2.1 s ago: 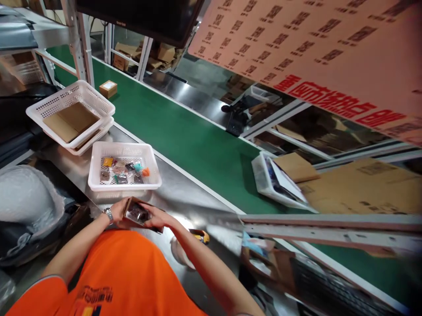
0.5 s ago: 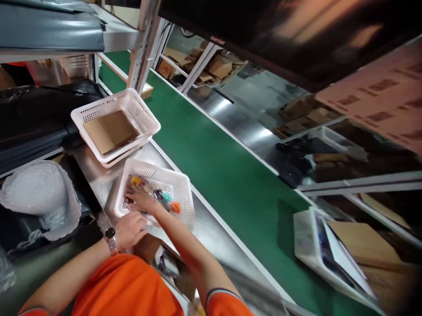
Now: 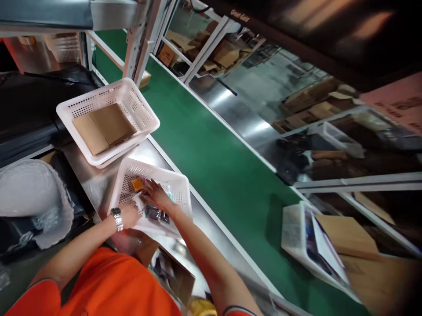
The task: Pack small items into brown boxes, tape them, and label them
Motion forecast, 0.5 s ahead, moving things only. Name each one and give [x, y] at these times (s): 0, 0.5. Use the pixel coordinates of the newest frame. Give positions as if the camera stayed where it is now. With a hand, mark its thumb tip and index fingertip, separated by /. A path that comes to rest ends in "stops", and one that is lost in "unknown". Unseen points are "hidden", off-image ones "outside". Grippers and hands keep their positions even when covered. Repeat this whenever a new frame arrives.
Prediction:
left hand: [138, 216]/[136, 213] [126, 214]/[130, 203]
right hand: [143, 197]/[140, 186] [149, 211]/[150, 192]

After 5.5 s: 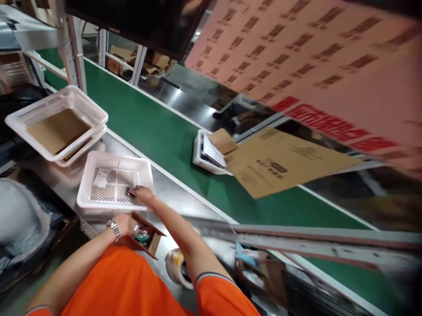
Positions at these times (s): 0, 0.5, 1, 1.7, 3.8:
small brown cardboard box: [146, 235] [145, 233] [143, 231] [145, 234] [152, 253]
yellow tape dispenser: [179, 268] [179, 268] [179, 268] [179, 268] [199, 279]

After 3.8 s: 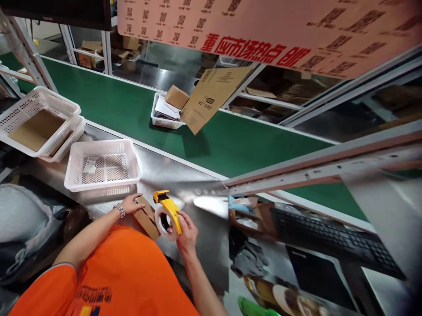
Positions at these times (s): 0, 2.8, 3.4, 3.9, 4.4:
small brown cardboard box: [146, 218] [142, 214] [143, 218] [147, 217] [154, 223]
yellow tape dispenser: [167, 216] [154, 216] [151, 214] [179, 244] [202, 258]
left hand: [145, 205]/[144, 195] [134, 193]/[134, 198] [139, 197]/[132, 207] [141, 204]/[138, 198] [151, 233]/[162, 217]
right hand: [178, 213]/[174, 210] [153, 224]/[154, 217] [151, 223]/[151, 216] [180, 257]/[176, 246] [196, 269]/[189, 255]

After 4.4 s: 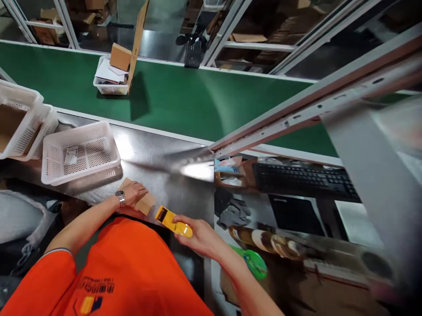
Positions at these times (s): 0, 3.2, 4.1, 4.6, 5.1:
small brown cardboard box: [140, 199] [149, 178] stops
yellow tape dispenser: [173, 223] [190, 194] stops
white shipping label: [71, 155] [134, 176] [148, 199] [151, 202] [153, 205]
left hand: [139, 209]/[148, 193] [137, 188]/[131, 191] [155, 215]/[151, 213] [159, 222]/[154, 218] [164, 226]/[158, 222]
right hand: [176, 232]/[170, 222] [125, 182]/[123, 180] [161, 231]/[154, 224] [166, 237]/[157, 229] [171, 242]/[160, 230]

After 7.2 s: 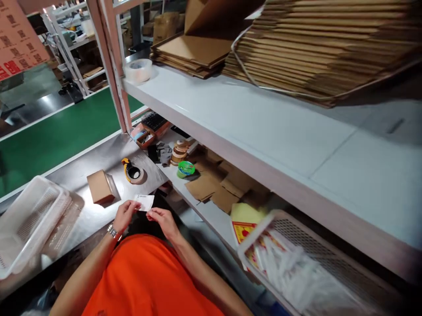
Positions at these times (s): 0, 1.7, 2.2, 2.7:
white shipping label: [144, 203] [108, 190] [107, 187] [106, 185]
left hand: [142, 203]/[139, 207] [99, 205]/[102, 208] [74, 221]/[75, 220] [72, 218]/[73, 218]
right hand: [146, 210]/[145, 215] [107, 193]/[113, 196] unknown

